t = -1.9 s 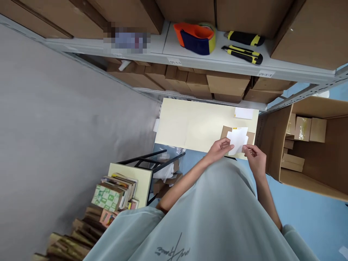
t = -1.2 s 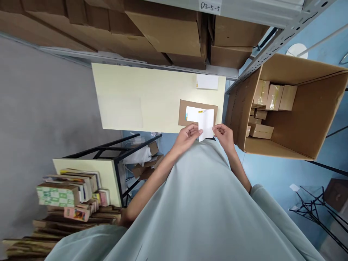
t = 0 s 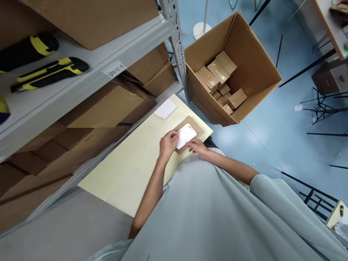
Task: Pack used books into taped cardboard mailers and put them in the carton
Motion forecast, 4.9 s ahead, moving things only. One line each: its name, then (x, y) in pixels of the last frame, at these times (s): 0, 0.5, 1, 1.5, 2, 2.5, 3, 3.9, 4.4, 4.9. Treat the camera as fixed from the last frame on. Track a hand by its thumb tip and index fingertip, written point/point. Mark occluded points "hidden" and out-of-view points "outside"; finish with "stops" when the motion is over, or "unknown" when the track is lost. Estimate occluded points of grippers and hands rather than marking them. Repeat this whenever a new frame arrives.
white shipping label: (185, 135) (186, 135) (187, 134) (186, 132) (184, 133) (184, 133) (184, 133) (184, 133) (182, 134) (198, 107)
small taped cardboard mailer: (186, 134) (186, 134) (186, 134) (186, 134) (186, 134) (186, 134) (186, 134) (183, 136) (183, 135) (199, 109)
left hand: (178, 135)/(179, 135) (178, 134)/(180, 134) (178, 133)/(180, 133) (183, 138)/(180, 130) (179, 141)/(173, 134) (185, 138)/(177, 130) (180, 144)/(173, 136) (178, 149)/(178, 142) (180, 148)/(175, 145) (202, 113)/(188, 111)
right hand: (185, 144)/(188, 145) (187, 143)/(189, 145) (185, 142)/(187, 145) (186, 140)/(181, 132) (189, 132)/(183, 124) (189, 133)/(182, 125) (194, 128)/(189, 120) (198, 141)/(192, 137) (197, 133)/(199, 127) (223, 109)/(220, 107)

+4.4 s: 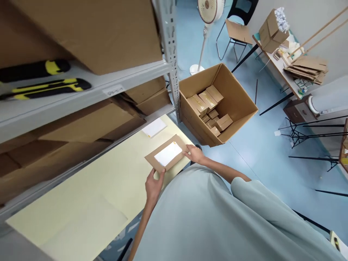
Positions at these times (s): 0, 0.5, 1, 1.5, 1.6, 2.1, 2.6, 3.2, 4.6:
white shipping label: (168, 154) (186, 128) (224, 116) (219, 120) (217, 120) (203, 119) (203, 119) hidden hidden
small taped cardboard mailer: (168, 155) (181, 133) (223, 121) (220, 124) (218, 123) (204, 119) (204, 119) hidden hidden
left hand: (163, 168)/(159, 166) (189, 132)/(175, 131) (227, 122)/(220, 119) (222, 126)/(219, 124) (220, 124)/(217, 122) unknown
right hand: (184, 153)/(186, 147) (209, 131)/(206, 128) (242, 115)/(241, 115) (232, 116)/(233, 116) (230, 115)/(231, 116) (221, 121)/(221, 121) (214, 113)/(212, 116) (143, 189)/(146, 181) unknown

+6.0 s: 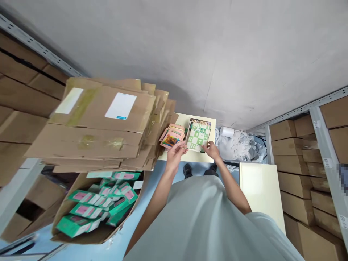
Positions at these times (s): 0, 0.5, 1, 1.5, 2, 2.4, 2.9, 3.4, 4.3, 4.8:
green and white checkered book: (198, 136) (199, 138) (200, 143) (246, 168) (319, 248) outside outside outside (340, 249) outside
left hand: (187, 147)/(185, 142) (184, 147)/(182, 142) (185, 150)/(183, 145) (217, 161)/(216, 156) (266, 201)/(265, 191) (300, 231)/(290, 217) (314, 243)/(304, 226) (310, 216)/(302, 206) (325, 236)/(312, 226) outside/(322, 250)
right hand: (203, 146)/(206, 144) (201, 146)/(207, 149) (205, 151)/(211, 154) (245, 186)/(244, 189) outside/(290, 256) outside outside outside (327, 254)/(313, 241) outside

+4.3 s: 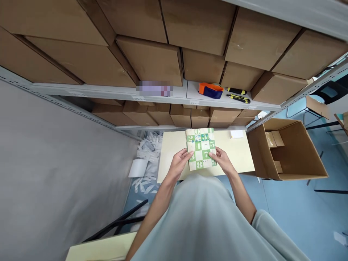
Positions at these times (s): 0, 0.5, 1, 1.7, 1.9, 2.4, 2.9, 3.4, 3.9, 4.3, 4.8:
green and white checkered book: (201, 149) (218, 146) (225, 145) (217, 148) (214, 148) (206, 147) (211, 151) (217, 149) (218, 151) (221, 153) (221, 154)
left hand: (196, 153)/(196, 149) (215, 148)/(212, 145) (225, 147)/(220, 137) (215, 143)/(211, 136) (213, 145)/(218, 141) unknown
right hand: (210, 153)/(208, 149) (227, 147)/(223, 140) (233, 146)/(226, 136) (226, 153)/(223, 140) (219, 159)/(217, 144) (206, 171)/(206, 154) (213, 159)/(212, 147) (239, 145)/(230, 145) (242, 148)/(233, 144) (246, 150)/(236, 145) (248, 151)/(236, 148)

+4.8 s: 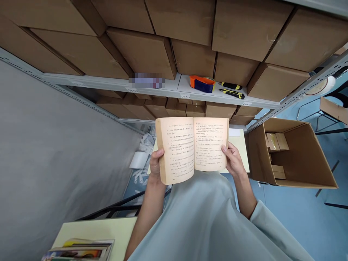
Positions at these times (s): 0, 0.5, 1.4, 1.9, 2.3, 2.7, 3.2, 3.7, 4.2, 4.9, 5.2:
green and white checkered book: (194, 147) (193, 147) (190, 148) (186, 151) (186, 153) (185, 154) (186, 151) (197, 150) (211, 149) (201, 149) (201, 147)
left hand: (164, 148)/(172, 133) (161, 147)/(170, 133) (161, 149)/(168, 133) (157, 153)/(160, 135) (157, 156)/(163, 140) (161, 156)/(170, 145) (172, 152)/(178, 147) (181, 151)/(178, 139) (214, 167)/(215, 151) (205, 153)/(198, 146) (201, 152)/(197, 148)
right hand: (222, 146)/(215, 142) (222, 146)/(214, 142) (217, 148)/(211, 146) (214, 151)/(208, 148) (212, 152)/(207, 150) (211, 152)/(205, 149) (208, 154)/(200, 147) (208, 149)/(202, 147) (207, 145)/(201, 153) (205, 146)/(211, 150) (203, 148)/(207, 149)

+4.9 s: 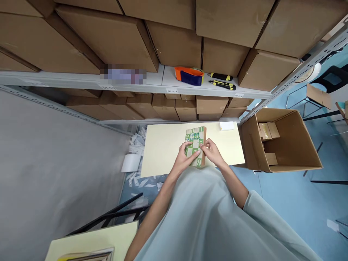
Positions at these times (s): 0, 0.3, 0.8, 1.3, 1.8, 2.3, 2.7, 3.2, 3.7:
green and white checkered book: (195, 146) (194, 145) (192, 138) (191, 137) (186, 138) (186, 142) (186, 143) (195, 146) (162, 161)
left hand: (199, 151)/(191, 144) (194, 150)/(191, 146) (175, 146)/(179, 136) (173, 146)/(177, 131) (162, 148)/(163, 128) (162, 150)/(162, 129) (164, 150)/(166, 133) (184, 150)/(185, 145) (152, 159)/(161, 159)
right hand: (199, 143)/(205, 147) (197, 146)/(201, 147) (218, 136)/(219, 140) (219, 135)/(220, 141) (216, 138)/(217, 125) (214, 145)/(213, 140) (213, 146)/(213, 142) (203, 149)/(203, 142) (164, 170)/(159, 168)

